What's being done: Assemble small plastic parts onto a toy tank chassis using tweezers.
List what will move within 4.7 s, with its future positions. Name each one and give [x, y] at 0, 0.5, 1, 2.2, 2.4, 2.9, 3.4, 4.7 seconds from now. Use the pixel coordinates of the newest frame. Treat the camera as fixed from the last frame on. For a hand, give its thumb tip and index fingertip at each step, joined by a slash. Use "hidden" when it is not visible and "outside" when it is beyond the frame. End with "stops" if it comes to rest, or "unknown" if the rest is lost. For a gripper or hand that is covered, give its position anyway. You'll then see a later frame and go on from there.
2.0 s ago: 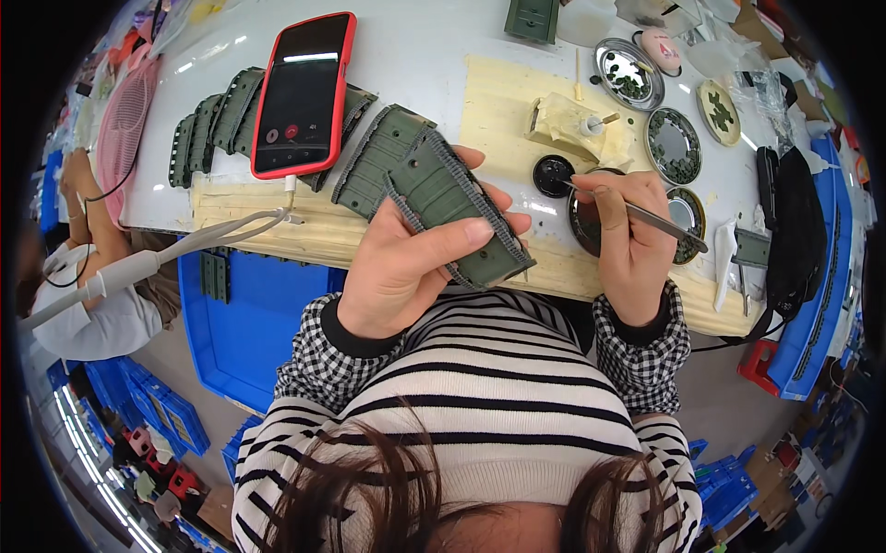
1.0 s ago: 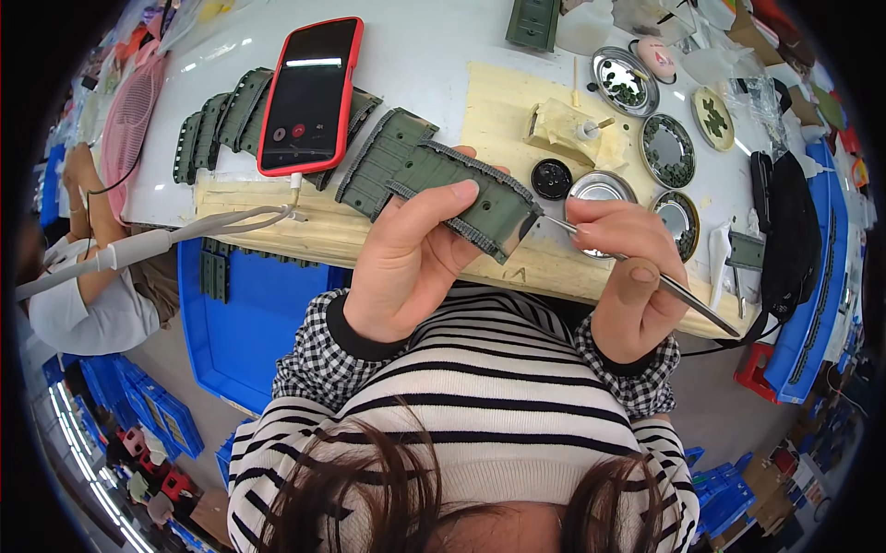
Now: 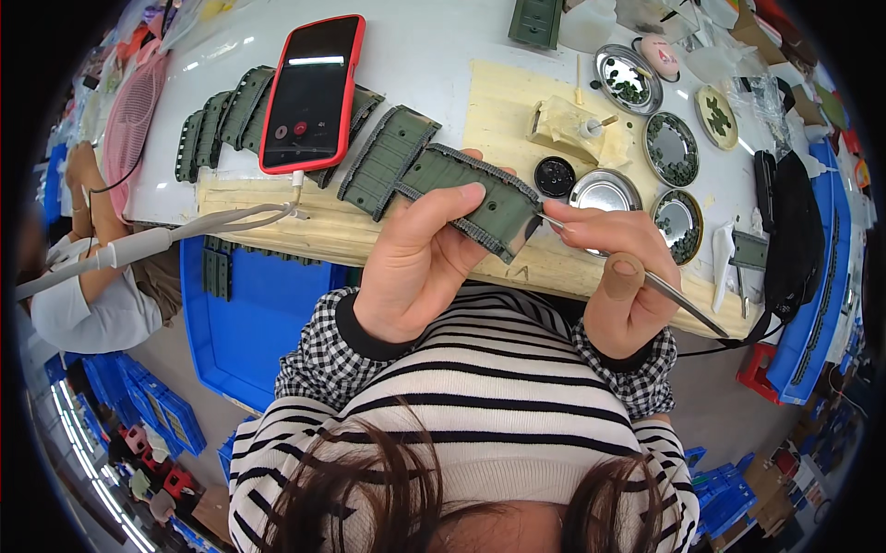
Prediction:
green toy tank chassis: [469, 199] [470, 199] [476, 198] [469, 199] [469, 201] [463, 200] [375, 255] [327, 264]
metal tweezers: [638, 272] [638, 276] [641, 284] [614, 296] [614, 298] [606, 296] [539, 234] [382, 181]
left hand: [465, 190]/[480, 155] [473, 193]/[479, 152] [469, 194]/[483, 148] [468, 198]/[468, 147] [465, 196]/[468, 145] [463, 199]/[460, 147] [359, 283]/[396, 207] [330, 310]/[344, 247]
right hand: [599, 249]/[569, 227] [598, 255]/[571, 230] [608, 269]/[577, 234] [579, 278]/[563, 229] [572, 285]/[564, 235] [560, 274]/[554, 230] [491, 206]/[477, 170] [361, 186]/[367, 180]

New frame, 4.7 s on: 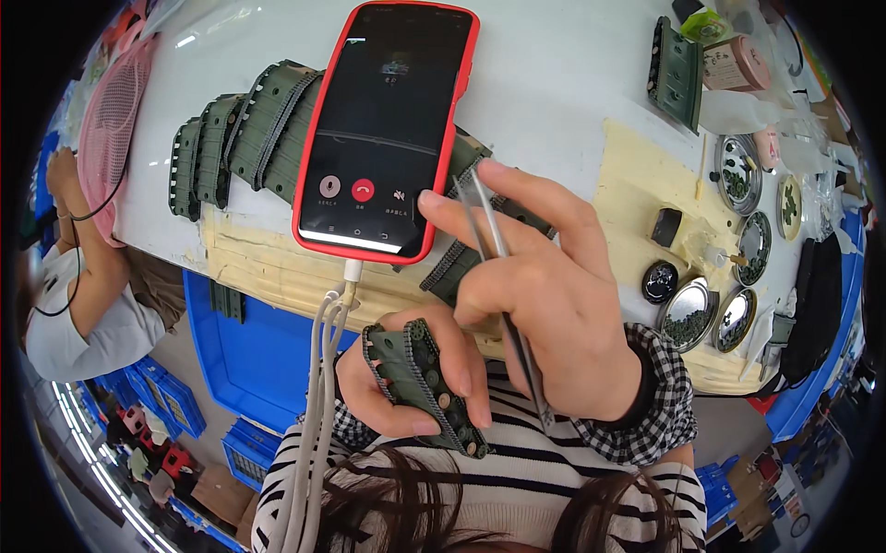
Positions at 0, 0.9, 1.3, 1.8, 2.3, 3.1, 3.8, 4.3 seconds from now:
green toy tank chassis: [422, 387] [472, 359] [543, 363] [556, 340] [565, 342] [601, 357] [607, 342] [615, 345]
metal tweezers: [507, 304] [752, 397] [716, 383] [716, 367] [716, 368] [702, 379] [702, 398] [701, 394]
left hand: [425, 429]/[455, 383] [483, 409]/[514, 337] [559, 411]/[594, 344] [579, 379]/[605, 316] [582, 381]/[604, 307] [600, 315]/[595, 352] [594, 299]/[596, 331] [606, 302]/[610, 329]
right hand: [472, 301]/[487, 302] [718, 513]/[761, 385] [692, 363]/[700, 331] [689, 341]/[686, 324] [689, 337]/[686, 323] [655, 394]/[640, 350] [658, 388]/[646, 348] [649, 384]/[647, 347]

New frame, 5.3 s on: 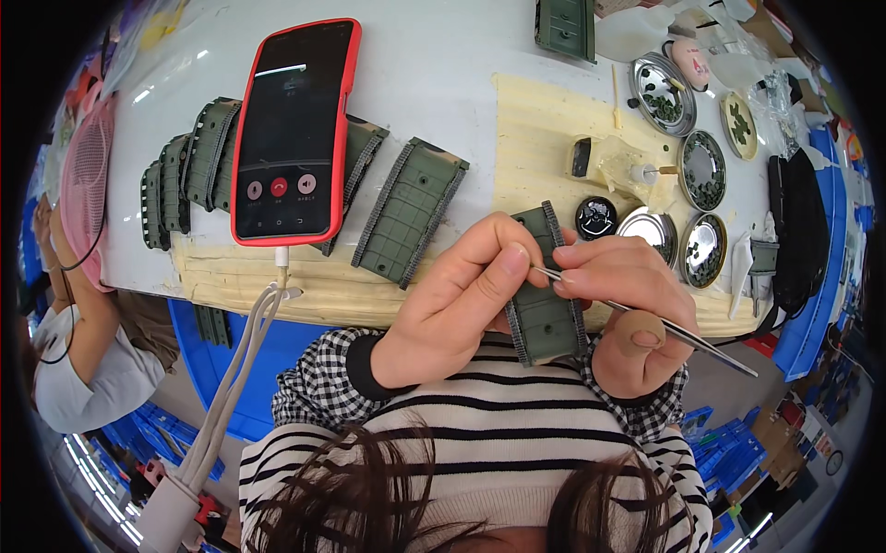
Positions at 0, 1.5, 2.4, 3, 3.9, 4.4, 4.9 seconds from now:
green toy tank chassis: [543, 286] [498, 255] [501, 216] [506, 211] stops
metal tweezers: [648, 317] [672, 280] [672, 282] [696, 364] [666, 355] [666, 357] [660, 361]
left hand: [518, 247]/[534, 273] [518, 281]/[466, 153] [477, 208]/[454, 123] [477, 201]/[467, 130] unknown
right hand: [593, 315]/[571, 276] [634, 240]/[615, 234] [649, 244]/[617, 230] [687, 371]/[640, 305] [610, 337]/[597, 299] [606, 332]/[596, 297] [598, 328]/[594, 297]

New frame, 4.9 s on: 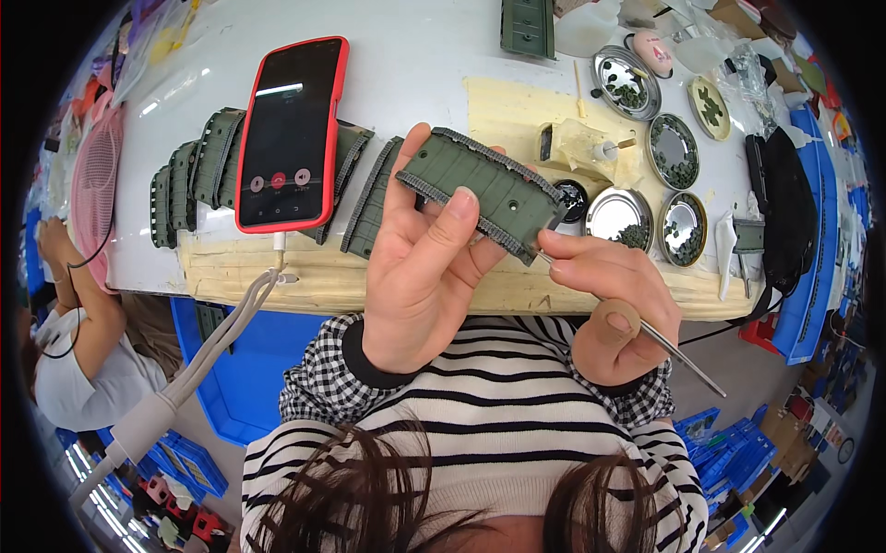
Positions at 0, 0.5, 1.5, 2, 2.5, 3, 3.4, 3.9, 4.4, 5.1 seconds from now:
green toy tank chassis: [482, 192] [485, 190] [501, 207] [526, 193] [549, 266] [525, 378] [518, 278] [498, 255] [506, 261] [515, 264]
metal tweezers: [635, 321] [632, 333] [675, 347] [684, 348] [626, 303] [681, 305] [706, 186] [684, 161] [740, 173] [627, 330]
left hand: [457, 188]/[445, 125] [460, 188]/[447, 120] [403, 169]/[474, 143] [435, 147]/[519, 169] [465, 194]/[553, 211] [464, 443]/[556, 334] [525, 332]/[533, 235] [514, 272]/[520, 214] [515, 277]/[515, 207] [522, 264]/[537, 274]
right hand: [571, 295]/[561, 260] [558, 316]/[561, 269] [684, 398]/[643, 295] [630, 352]/[640, 268] [566, 279]/[589, 230] [644, 338]/[644, 234] [693, 177]/[696, 161] [667, 160]/[677, 154] [712, 162]/[718, 165] [546, 285]/[556, 263]

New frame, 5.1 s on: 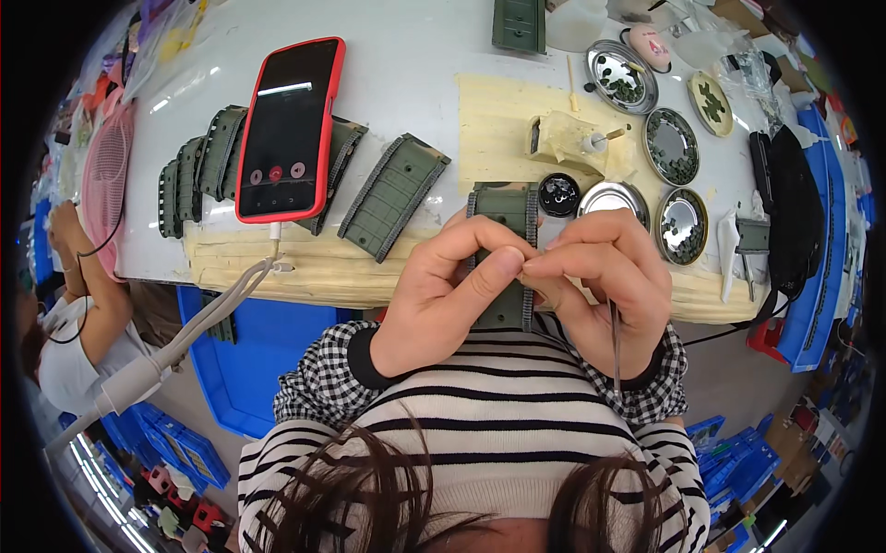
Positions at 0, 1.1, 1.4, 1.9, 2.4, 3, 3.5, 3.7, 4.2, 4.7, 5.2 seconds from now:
metal tweezers: [615, 325] [575, 306] [565, 317] [708, 277] [698, 249] [669, 321] [606, 333] [569, 359] [579, 326] [564, 336] [593, 338]
left hand: [507, 255]/[525, 266] [499, 279]/[497, 186] [503, 284]/[503, 195] [505, 280]/[495, 189] [507, 278]/[488, 185] [519, 279]/[545, 250] [501, 261]/[520, 261] [504, 264]/[517, 256] [504, 277]/[504, 177] [499, 285]/[518, 192] [501, 276]/[523, 192]
right hand: [532, 277]/[540, 254] [568, 232]/[568, 205] [570, 254]/[565, 212] [677, 225]/[686, 218] [685, 236]/[690, 228] [620, 258]/[618, 242] [532, 276]/[535, 253] [541, 285]/[543, 260] [540, 241]/[549, 219] [555, 261]/[550, 221] [542, 256]/[545, 228]

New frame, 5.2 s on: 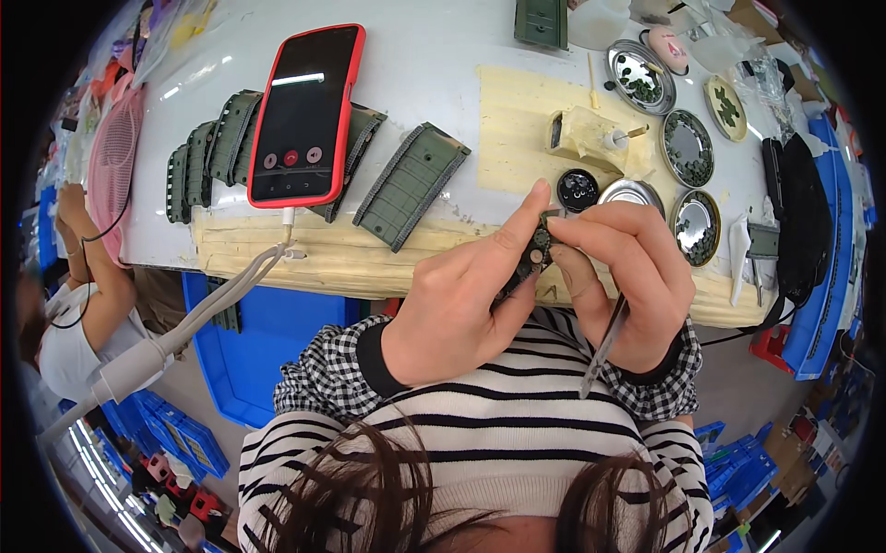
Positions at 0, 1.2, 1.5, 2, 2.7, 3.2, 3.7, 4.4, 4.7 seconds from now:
green toy tank chassis: [527, 257] [520, 256] [517, 258] [520, 249] [503, 268] [508, 277] [509, 271] [520, 269] [519, 271]
metal tweezers: [609, 335] [594, 333] [589, 340] [613, 328] [738, 282] [704, 271] [721, 259] [695, 290] [685, 287]
glue applicator needle with tan handle: [635, 133] [635, 133] [635, 133] [635, 133] [706, 173] [643, 188] [671, 176] [637, 206] [622, 206]
left hand: [516, 270]/[542, 185] [507, 272]/[532, 181] [511, 273]/[533, 178] [520, 273]/[521, 174] [486, 215]/[541, 189] [494, 220]/[553, 200] [491, 214]/[538, 191] [542, 296]/[555, 200] [540, 297]/[554, 202]
right hand: [559, 251]/[565, 222] [547, 250]/[556, 213] [546, 254]/[551, 217] [567, 244]/[586, 197] [693, 173]/[694, 161] [638, 201]/[626, 173] [671, 176]/[661, 158] [627, 212]/[623, 190] [612, 212]/[609, 193]

